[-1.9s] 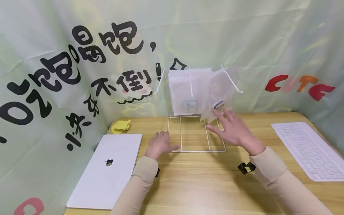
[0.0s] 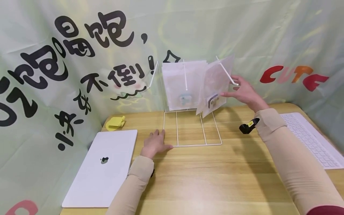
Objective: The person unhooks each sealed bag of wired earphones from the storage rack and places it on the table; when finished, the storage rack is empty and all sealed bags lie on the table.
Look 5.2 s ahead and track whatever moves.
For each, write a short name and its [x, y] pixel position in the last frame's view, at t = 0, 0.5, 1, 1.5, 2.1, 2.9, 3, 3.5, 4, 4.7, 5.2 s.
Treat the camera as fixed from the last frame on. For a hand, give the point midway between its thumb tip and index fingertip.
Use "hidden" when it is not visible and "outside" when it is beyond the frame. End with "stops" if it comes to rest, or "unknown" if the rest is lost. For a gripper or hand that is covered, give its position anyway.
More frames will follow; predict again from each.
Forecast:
sealed bag of black earphones: [217, 87] [215, 87] [218, 86] [221, 91] [225, 96] [230, 105] [231, 107] [235, 117] [241, 129] [254, 135] [248, 131]
right hand: [228, 84] [231, 88] [235, 89] [238, 93] [239, 99] [247, 111] [248, 112] [253, 122] [266, 139] [276, 137] [269, 129]

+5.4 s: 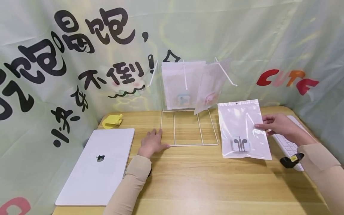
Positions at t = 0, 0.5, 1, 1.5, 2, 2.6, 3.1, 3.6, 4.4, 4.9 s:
right hand: [260, 127] [253, 121] [254, 122] [253, 124] [252, 119] [234, 99] [227, 86] [226, 84] [227, 90] [228, 93]

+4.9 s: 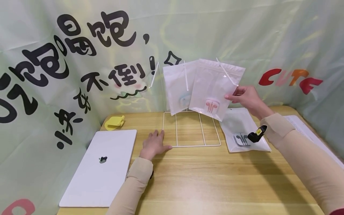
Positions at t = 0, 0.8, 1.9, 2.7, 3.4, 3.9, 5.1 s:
sealed bag of pink earphones: [216, 89] [222, 97] [226, 110] [233, 119] [234, 145] [240, 164] [252, 191]
right hand: [230, 94] [235, 102] [243, 115] [255, 128] [257, 153] [265, 168] [273, 186]

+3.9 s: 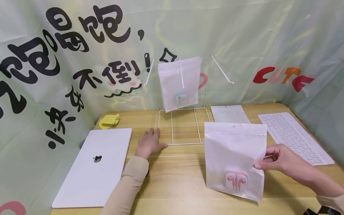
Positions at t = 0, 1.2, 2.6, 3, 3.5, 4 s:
sealed bag of pink earphones: [235, 161] [247, 187] [247, 184] stops
right hand: [259, 165] [267, 182] [268, 179] [270, 172] [255, 150] [226, 139]

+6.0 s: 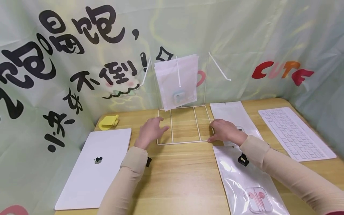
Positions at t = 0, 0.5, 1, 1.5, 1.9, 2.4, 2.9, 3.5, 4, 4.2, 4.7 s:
sealed bag of teal earphones: [177, 83] [177, 83] [177, 84] [177, 85] [177, 86] [178, 93] [179, 98] [180, 105] [180, 108] [180, 109] [180, 111]
left hand: [169, 123] [166, 101] [169, 97] [169, 98] [170, 100] [169, 106] [169, 111] [170, 120] [169, 124] [169, 125] [169, 128]

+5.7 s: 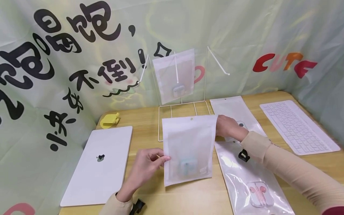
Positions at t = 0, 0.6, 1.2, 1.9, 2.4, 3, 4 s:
sealed bag of teal earphones: [189, 150] [191, 168] [197, 180] [198, 181] [201, 180] stops
left hand: [172, 160] [175, 175] [178, 187] [179, 185] [181, 184] [178, 184] [162, 110]

